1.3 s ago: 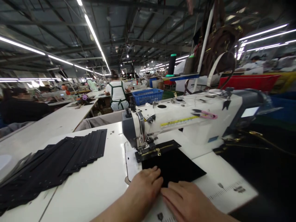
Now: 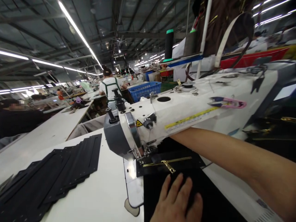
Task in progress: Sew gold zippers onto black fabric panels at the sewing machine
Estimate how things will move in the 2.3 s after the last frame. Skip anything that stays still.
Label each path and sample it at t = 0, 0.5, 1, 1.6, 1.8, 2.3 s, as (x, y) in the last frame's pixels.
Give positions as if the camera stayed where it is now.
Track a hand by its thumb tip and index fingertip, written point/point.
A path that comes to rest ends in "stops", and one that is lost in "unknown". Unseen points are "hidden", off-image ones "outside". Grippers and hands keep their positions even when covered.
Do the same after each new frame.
black fabric panel with gold zipper and trim: (170, 171) (173, 192) (176, 184) (175, 183) (175, 181) (173, 180)
left hand: (192, 205)/(201, 198) (139, 181)/(142, 173) (141, 178)/(146, 175) (143, 174)/(146, 174) (142, 172)/(145, 173) (141, 170)/(143, 170)

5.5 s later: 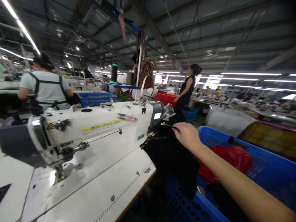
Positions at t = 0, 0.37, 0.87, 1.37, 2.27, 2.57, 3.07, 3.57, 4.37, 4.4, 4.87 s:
black fabric panel with gold zipper: (178, 154) (111, 208) (115, 193) outside outside outside outside outside (97, 203) (96, 203) (95, 208)
right hand: (174, 129)/(172, 129) outside (105, 218)/outside (113, 202)/(114, 202) (86, 194)/(77, 200) (75, 203)/(68, 216) (73, 199)/(71, 205) (98, 179)/(104, 172) (98, 162)/(97, 152) (98, 163)/(97, 152) (100, 167)/(97, 159)

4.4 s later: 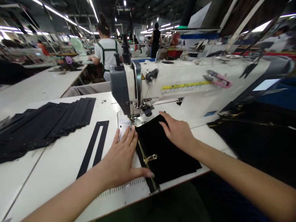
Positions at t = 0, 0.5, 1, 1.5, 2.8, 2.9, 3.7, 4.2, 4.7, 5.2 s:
black fabric panel with gold zipper: (166, 154) (163, 156) (159, 151) (160, 152) (161, 159) (163, 162) (164, 145) (163, 148) (163, 155) (163, 151)
black slotted zipper trim strip: (94, 148) (94, 148) (94, 148) (94, 148) (116, 172) (138, 168) (124, 157) (128, 160) (137, 160) (139, 158)
left hand: (153, 176)/(141, 134) (151, 187)/(138, 135) (151, 187)/(138, 134) (151, 188)/(138, 134) (106, 151)/(115, 139) (125, 148)/(135, 141) (127, 152)/(136, 139) (127, 147)/(136, 140) (125, 150)/(135, 142) (129, 147)/(136, 140)
right hand: (162, 122)/(160, 113) (163, 127)/(158, 119) (147, 162)/(148, 163) (143, 150)/(135, 136) (141, 148)/(135, 138) (143, 148)/(135, 139) (143, 150)/(136, 132) (144, 147)/(139, 132) (144, 151)/(133, 139) (144, 148)/(133, 136)

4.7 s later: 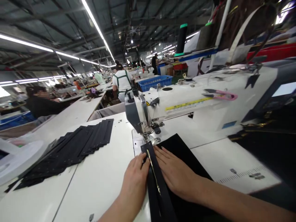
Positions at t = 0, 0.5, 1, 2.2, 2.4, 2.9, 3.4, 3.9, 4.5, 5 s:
black fabric panel with gold zipper: (179, 173) (179, 169) (173, 155) (174, 157) (176, 156) (175, 153) (176, 155) (175, 149) (170, 140) (170, 137)
black slotted zipper trim strip: (155, 179) (155, 175) (156, 164) (156, 164) (156, 164) (152, 161) (154, 157) (153, 152) (151, 144) (149, 143)
left hand: (142, 167)/(150, 159) (144, 163)/(151, 156) (146, 151)/(151, 147) (148, 150)/(152, 148) (147, 149)/(152, 146) (143, 153)/(151, 146) (147, 163)/(153, 157) (147, 157)/(151, 151) (145, 147)/(149, 146) (145, 150)/(150, 146)
right hand: (159, 168)/(147, 155) (159, 165)/(148, 153) (159, 154)/(148, 144) (158, 154)/(148, 144) (157, 152)/(148, 143) (162, 185)/(158, 185) (163, 187)/(155, 183) (160, 177)/(154, 176) (155, 160)/(151, 160) (152, 151)/(151, 149)

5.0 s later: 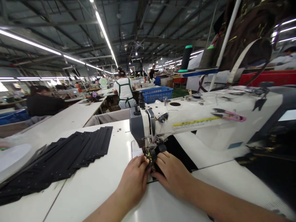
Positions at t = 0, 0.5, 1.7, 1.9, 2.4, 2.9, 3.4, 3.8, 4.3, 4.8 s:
black fabric panel with gold zipper: (175, 155) (171, 154) (174, 153) (176, 154) (173, 154) (175, 152) (174, 148) (173, 148) (174, 146) (172, 145)
left hand: (146, 168)/(152, 164) (146, 172)/(154, 166) (148, 171)/(155, 170) (149, 172)/(154, 171) (147, 179)/(154, 175) (152, 178)/(156, 176) (150, 167)/(154, 167) (146, 166)/(153, 163) (147, 164)/(151, 163) (148, 163)/(152, 162)
right hand: (154, 169)/(153, 167) (156, 159)/(155, 161) (155, 150)/(157, 151) (154, 148)/(157, 150) (165, 184)/(156, 178) (163, 177)/(158, 177) (160, 166)/(155, 168) (158, 169)/(153, 169) (158, 165)/(153, 165) (154, 158)/(150, 158)

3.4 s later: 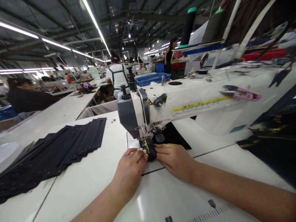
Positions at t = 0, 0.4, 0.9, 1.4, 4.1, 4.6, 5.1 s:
black fabric panel with gold zipper: (172, 137) (172, 137) (172, 134) (169, 134) (172, 160) (180, 166) (174, 167)
black slotted zipper trim strip: (148, 147) (148, 147) (147, 145) (145, 146) (171, 149) (168, 144) (167, 138)
left hand: (146, 159)/(151, 158) (142, 158)/(149, 154) (143, 156)/(148, 154) (144, 155)/(148, 153) (183, 187)/(193, 180) (150, 164)/(154, 161) (138, 147)/(140, 150)
right hand: (157, 156)/(152, 159) (155, 161)/(150, 160) (154, 156)/(150, 156) (150, 149)/(146, 148) unknown

